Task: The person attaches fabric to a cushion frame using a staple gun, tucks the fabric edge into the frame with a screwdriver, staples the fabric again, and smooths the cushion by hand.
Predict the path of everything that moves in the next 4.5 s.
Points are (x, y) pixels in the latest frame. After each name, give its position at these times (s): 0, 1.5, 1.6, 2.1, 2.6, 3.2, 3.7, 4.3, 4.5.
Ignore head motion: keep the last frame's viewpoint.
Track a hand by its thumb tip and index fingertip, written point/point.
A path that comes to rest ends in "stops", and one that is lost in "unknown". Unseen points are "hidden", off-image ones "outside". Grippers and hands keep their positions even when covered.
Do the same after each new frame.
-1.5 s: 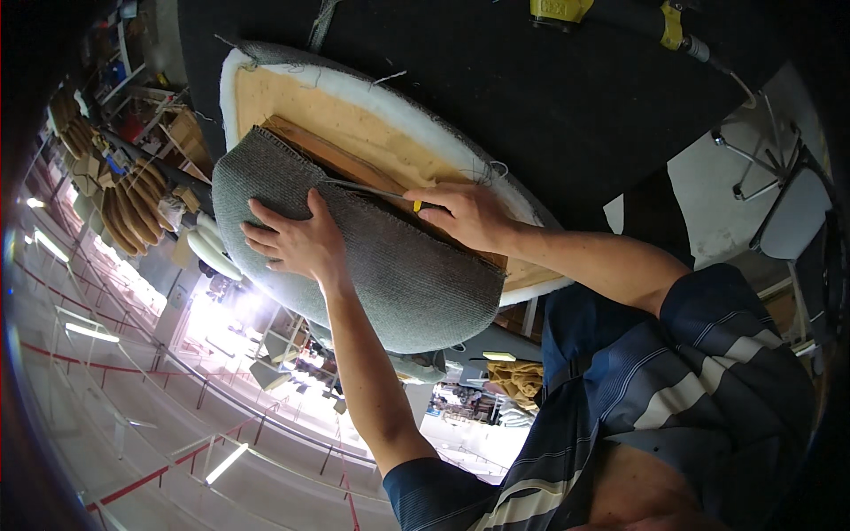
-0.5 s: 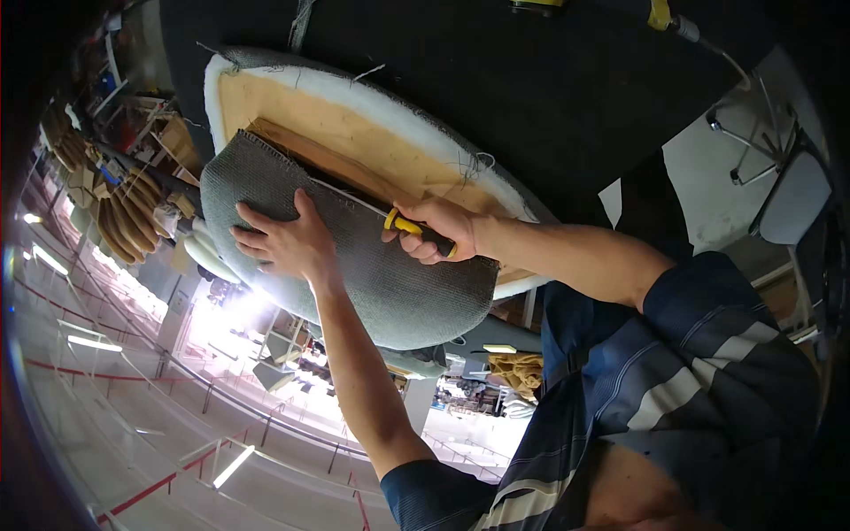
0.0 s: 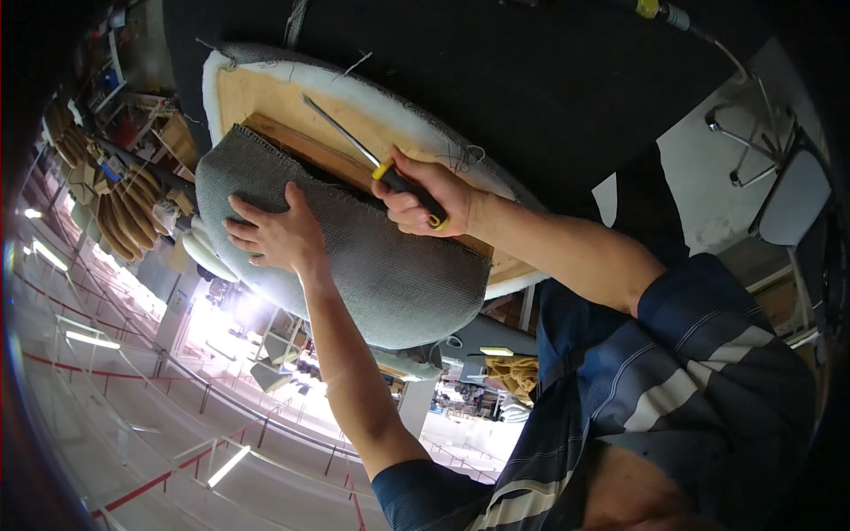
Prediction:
yellow and black screwdriver: (377, 165) (446, 194) (436, 197) (418, 201) (416, 198) (417, 204) (409, 217) stops
left hand: (290, 185)/(230, 199) (320, 212)/(260, 225) stops
right hand: (392, 152)/(383, 201) (474, 211)/(455, 182) (465, 215)/(448, 188) (444, 213)/(426, 191) (444, 209)/(425, 191) (438, 218)/(422, 197) (423, 228)/(424, 228) (418, 204)/(429, 240) (417, 205)/(426, 242)

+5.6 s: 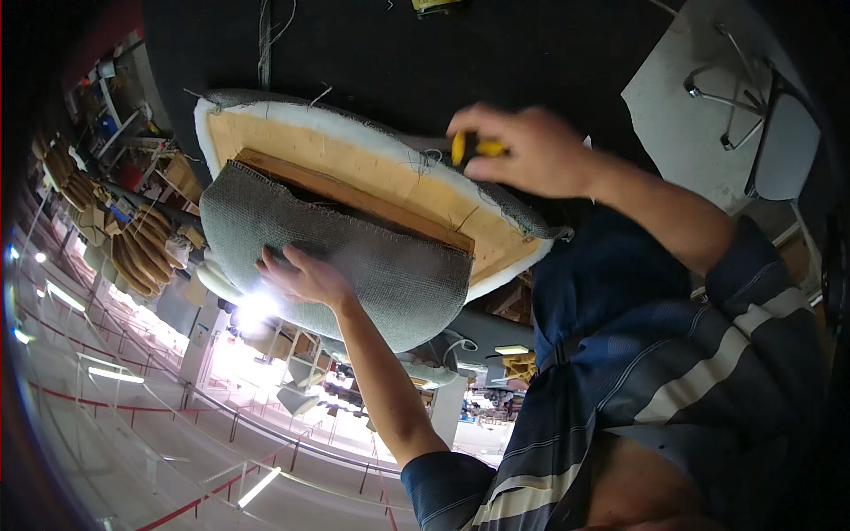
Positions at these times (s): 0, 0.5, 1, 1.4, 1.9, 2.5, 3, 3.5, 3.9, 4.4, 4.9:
yellow and black screwdriver: (454, 147) (403, 210) (400, 205) (398, 203) (407, 216) (402, 216) (401, 215) (399, 212) (399, 216) (397, 233) (399, 93)
left hand: (287, 246)/(263, 247) (310, 225)/(263, 245) (310, 225)/(264, 244) (314, 224)/(263, 246) (321, 222)/(264, 241) (319, 224)/(258, 242) (319, 224)/(258, 240) (319, 223)/(258, 240) (319, 223)/(258, 240) (320, 221)/(258, 240) (307, 216)/(257, 238)
right hand: (477, 162)/(461, 124) (424, 219)/(405, 203) (423, 212)/(403, 200) (422, 207)/(403, 198) (427, 224)/(408, 206) (425, 225)/(407, 208) (424, 224)/(405, 209) (416, 223)/(421, 222) (408, 216)/(421, 208) (404, 219)/(413, 252) (418, 121)/(404, 115)

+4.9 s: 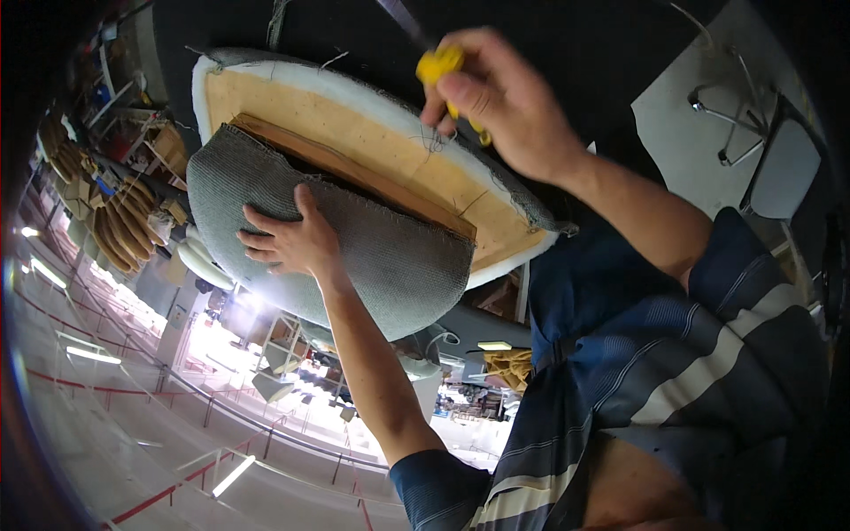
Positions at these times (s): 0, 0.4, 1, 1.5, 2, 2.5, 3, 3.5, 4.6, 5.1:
yellow and black screwdriver: (432, 56) (428, 181) (411, 190) (409, 189) (409, 204) (408, 204) (406, 205) (405, 212) hidden hidden
left hand: (302, 190)/(245, 211) (302, 216)/(255, 222) unknown
right hand: (450, 86)/(431, 82) (451, 192)/(434, 166) (430, 199)/(414, 180) (428, 198)/(412, 178) (428, 214)/(414, 194) (425, 214)/(415, 201) (410, 212)/(425, 215) (413, 202)/(421, 236) unknown

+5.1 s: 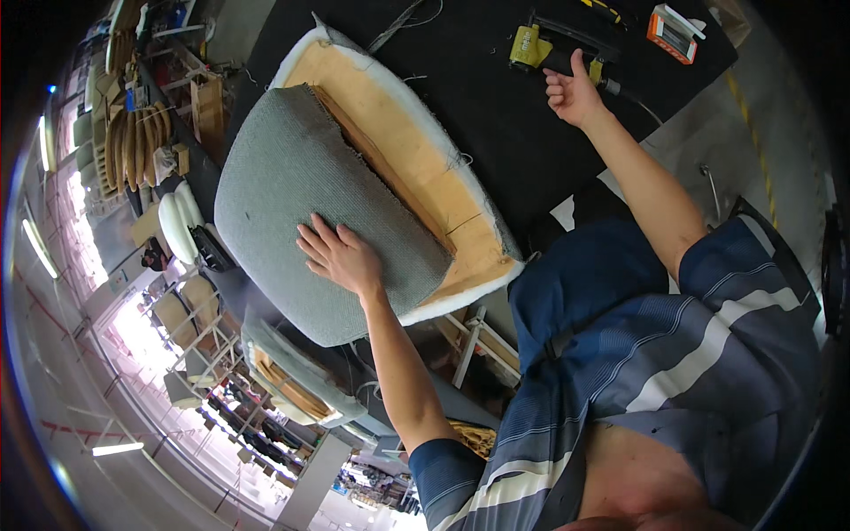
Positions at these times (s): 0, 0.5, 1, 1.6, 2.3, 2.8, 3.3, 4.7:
yellow pneumatic staple gun: (555, 50) (578, 58) (571, 61) (384, 65) (321, 102) (323, 98) (318, 105) (321, 116)
right hand: (580, 49)/(544, 70) (571, 55)/(589, 62) (557, 77)/(558, 70) (413, 94)/(407, 86) (350, 118)/(347, 114) (353, 115)/(348, 110) (349, 116)/(348, 113) (356, 121)/(351, 118)

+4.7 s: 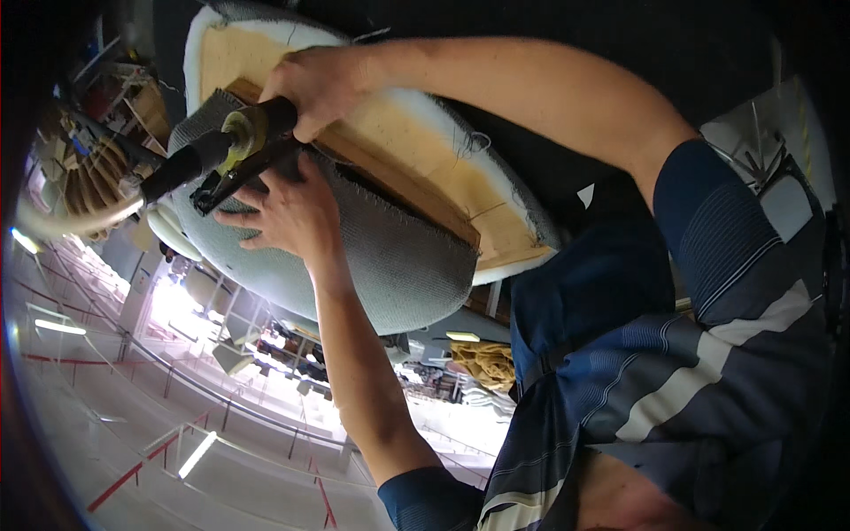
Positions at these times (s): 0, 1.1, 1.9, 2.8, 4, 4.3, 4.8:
yellow pneumatic staple gun: (252, 142) (257, 145) (270, 149) (281, 130) (295, 124) (292, 144) (287, 160)
left hand: (299, 157)/(253, 155) (310, 164)/(270, 160) (312, 166)/(266, 161) (308, 176)/(267, 172) (307, 187)/(264, 179) (318, 178)/(274, 176) (320, 178)/(278, 178)
right hand: (304, 131)/(296, 125) (313, 140)/(308, 131) (325, 142)/(317, 137) (339, 132)/(333, 125) (351, 129)/(352, 117) (349, 140)/(348, 133) (344, 152)/(338, 146)

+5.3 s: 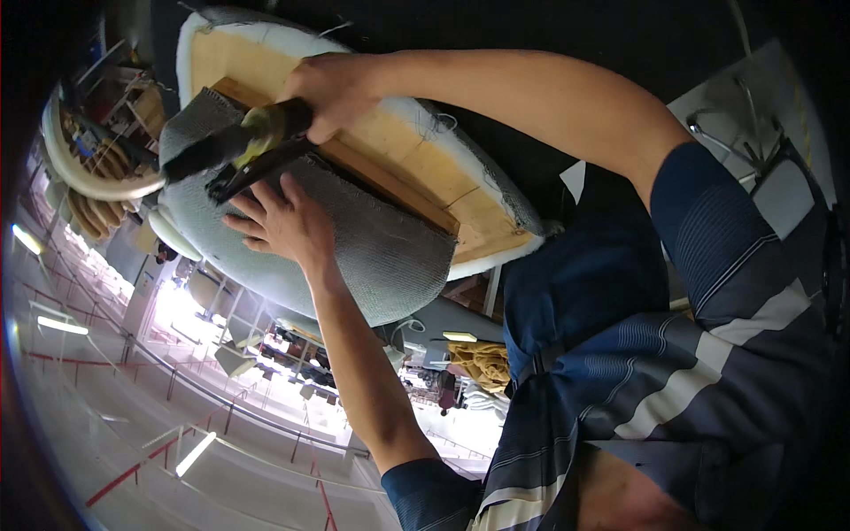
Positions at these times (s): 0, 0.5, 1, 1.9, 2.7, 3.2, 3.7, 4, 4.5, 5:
yellow pneumatic staple gun: (263, 138) (267, 140) (267, 146) (266, 151) (270, 159) (464, 28) (508, 4) stops
right hand: (319, 136)/(315, 130) (323, 137)/(317, 133) (324, 141)/(318, 138) (320, 140)/(315, 134) (326, 147)/(321, 141) (462, 44)/(455, 35) outside/(545, 24) (407, 53)/(407, 15) (274, 181)/(251, 138) (241, 192)/(214, 189)

